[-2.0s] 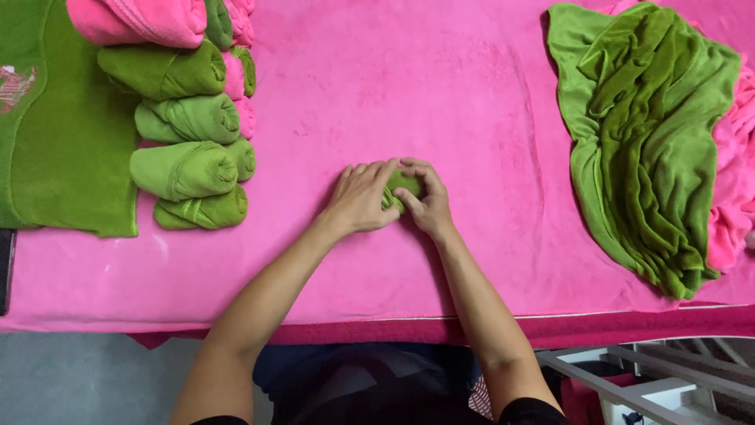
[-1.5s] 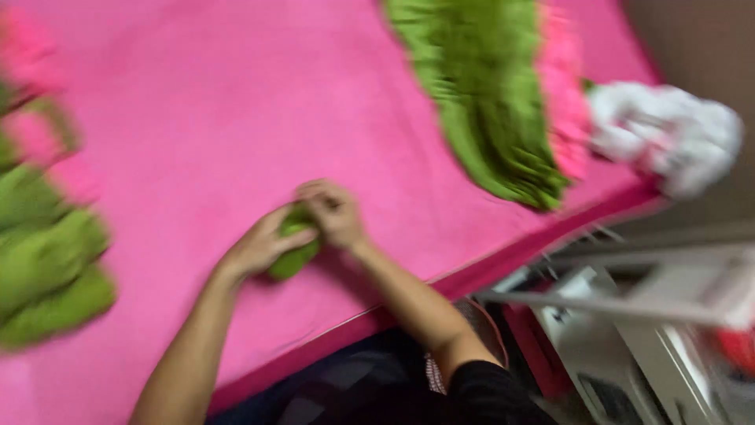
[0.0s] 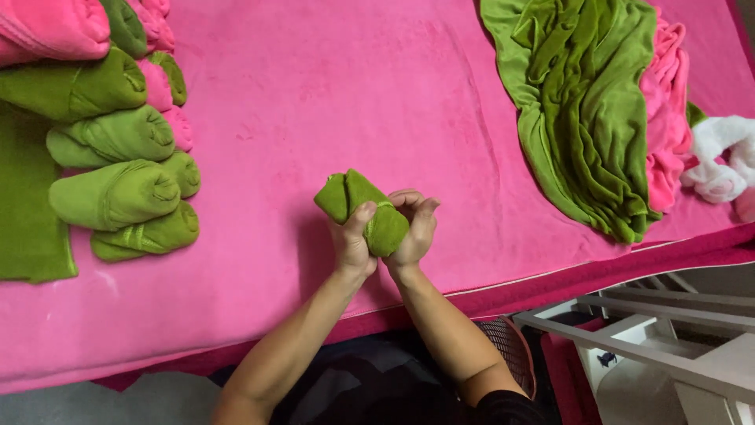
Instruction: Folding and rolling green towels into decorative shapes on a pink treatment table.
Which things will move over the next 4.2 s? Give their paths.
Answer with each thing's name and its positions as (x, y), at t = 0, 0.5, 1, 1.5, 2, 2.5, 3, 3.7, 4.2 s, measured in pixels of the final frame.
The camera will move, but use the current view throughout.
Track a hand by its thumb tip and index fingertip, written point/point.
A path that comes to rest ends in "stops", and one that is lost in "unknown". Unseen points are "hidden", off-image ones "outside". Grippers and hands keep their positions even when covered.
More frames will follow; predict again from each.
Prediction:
rolled olive green towel: (361, 210) (366, 213) (364, 212) (363, 215) (358, 259) (356, 242) (363, 251) (34, 169) (74, 149)
left hand: (376, 201)/(356, 188) (375, 201)/(360, 194) (357, 199)/(345, 189) (356, 234)/(340, 197) (395, 285)/(364, 232) (330, 234)/(331, 206) (328, 210)/(370, 210) outside outside/(8, 143)
right hand: (444, 200)/(394, 202) (470, 213)/(428, 182) (465, 220)/(428, 182) (366, 259)/(395, 193) (425, 227)/(377, 223) (361, 284)/(385, 239) (346, 298)/(373, 248) (384, 224)/(391, 218) (376, 224)/(381, 221)

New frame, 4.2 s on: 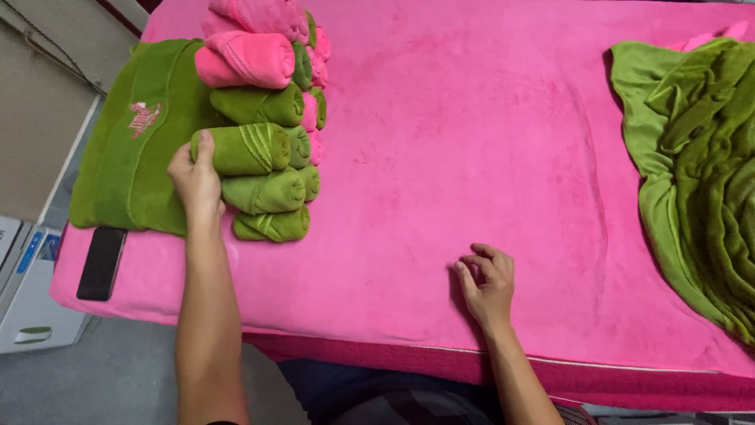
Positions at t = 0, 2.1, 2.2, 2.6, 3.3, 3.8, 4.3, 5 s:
rolled olive green towel: (242, 150) (304, 167) stops
light green towel: outside outside outside outside (614, 213) (521, 260) (485, 234) (507, 230)
dark green towel: (731, 168) (731, 168) (731, 168) (731, 168) (667, 308) (669, 304) outside (730, 226)
right hand: (457, 261)/(463, 259) (471, 350)/(471, 350) (508, 318)/(506, 318) outside (493, 255)/(488, 247) (597, 293)/(634, 241) outside (522, 246)/(535, 252)

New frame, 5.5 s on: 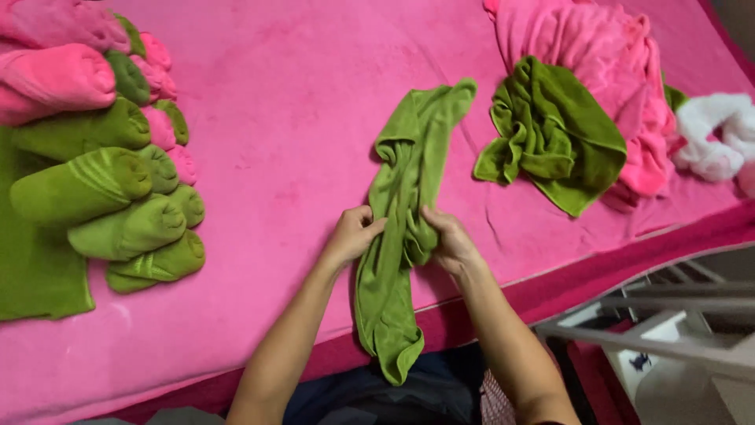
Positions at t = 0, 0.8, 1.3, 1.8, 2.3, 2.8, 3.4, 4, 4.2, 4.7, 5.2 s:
light green towel: (403, 218) (361, 188) (414, 204) (355, 6) (360, 193) (358, 202) (361, 202) (363, 194) (359, 190) (366, 201) (360, 203)
left hand: (387, 222)/(380, 223) (196, 141)/(228, 119) (222, 120)/(238, 122) (156, 5)/outside (283, 268)/(287, 262) (321, 129)/(302, 123) (312, 137)/(305, 121) (307, 129)/(300, 122) (310, 128)/(300, 121) (303, 130)/(302, 125) (285, 116)/(284, 118)
right hand: (423, 206)/(416, 210) (523, 158)/(513, 157) (537, 82)/(525, 89) (596, 11)/(597, 16) (484, 228)/(484, 229) (391, 145)/(396, 133) (431, 116)/(428, 108) (464, 68)/(478, 28) (463, 67)/(494, 17) (431, 121)/(433, 106) (433, 138)/(429, 131)

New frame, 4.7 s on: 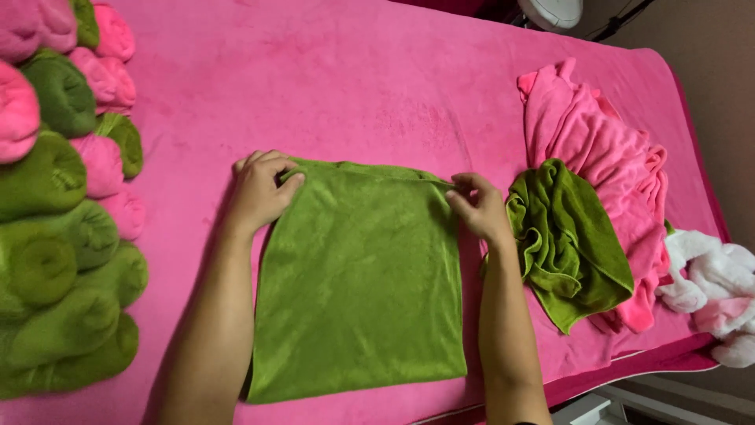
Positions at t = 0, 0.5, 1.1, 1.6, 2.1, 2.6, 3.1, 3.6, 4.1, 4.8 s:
light green towel: (360, 279) (359, 292) outside outside (503, 270) outside outside outside (452, 195) (350, 272)
left hand: (301, 181)/(300, 174) (293, 183)/(292, 186) outside (144, 380)/(111, 345) (205, 273)/(178, 247) (145, 376)/(120, 354) outside outside (100, 174)/(68, 189) (264, 388)/(263, 378)
right hand: (446, 197)/(451, 180) (450, 224)/(448, 215) (659, 373)/(671, 367) (748, 368)/(750, 345) (731, 298)/outside outside (722, 408)/(743, 416) outside/(752, 411) (724, 215)/(722, 215) (453, 345)/(448, 332)

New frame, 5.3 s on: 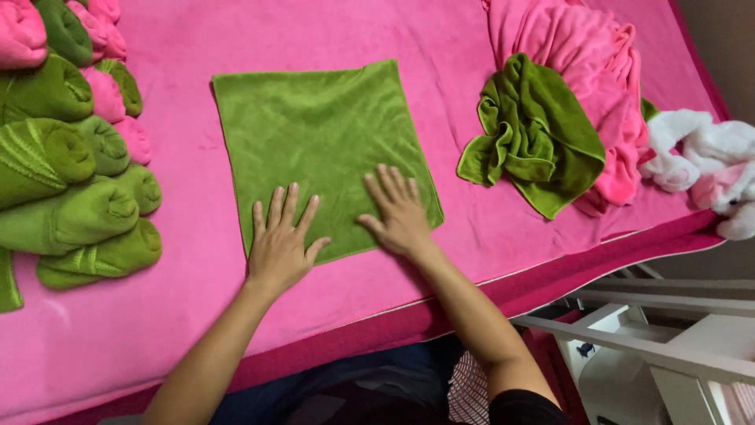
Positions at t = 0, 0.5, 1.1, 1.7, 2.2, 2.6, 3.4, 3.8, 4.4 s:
light green towel: (322, 159) (322, 159) (325, 171) (321, 168) (324, 173) (324, 173) (324, 173) (324, 173) (331, 172)
left hand: (330, 238)/(317, 198) (343, 183)/(323, 151) (239, 77)/(217, 75) (218, 85)/(211, 89) (293, 120)/(263, 87) (295, 126)/(257, 85) (323, 234)/(300, 191) (279, 255)/(259, 216) (250, 273)/(265, 256)
right hand: (360, 213)/(367, 175) (351, 183)/(350, 155) (395, 64)/(404, 75) (400, 66)/(406, 70) (309, 129)/(305, 99) (344, 98)/(353, 65) (342, 211)/(353, 170) (419, 203)/(437, 171) (274, 288)/(274, 275)

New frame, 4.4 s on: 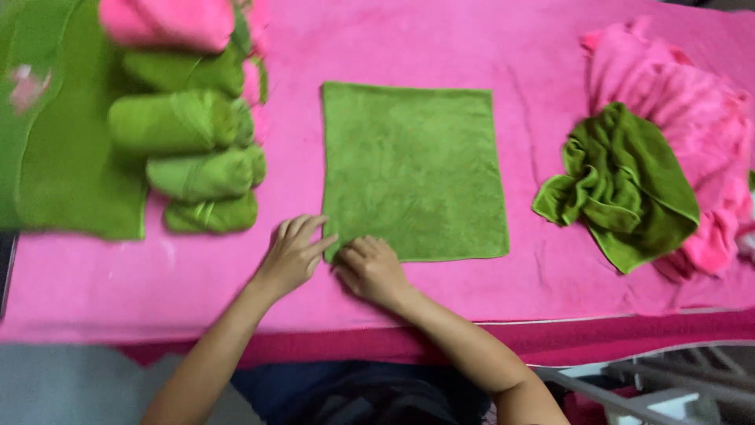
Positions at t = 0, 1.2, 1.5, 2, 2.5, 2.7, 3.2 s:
light green towel: (413, 175) (447, 140) (447, 143) (444, 144) (440, 140) (440, 134) (440, 134)
left hand: (318, 251)/(335, 240) (341, 110)/(341, 103) (339, 95)/(340, 94) (342, 91)/(339, 88) (333, 87)/(329, 74) (392, 107)/(396, 100) (406, 130)/(398, 101)
right hand: (337, 269)/(340, 257) (488, 93)/(489, 95) (489, 96)/(490, 99) (488, 100)/(489, 100) (488, 94)/(493, 96) (477, 91)/(482, 86) (432, 215)/(455, 180)

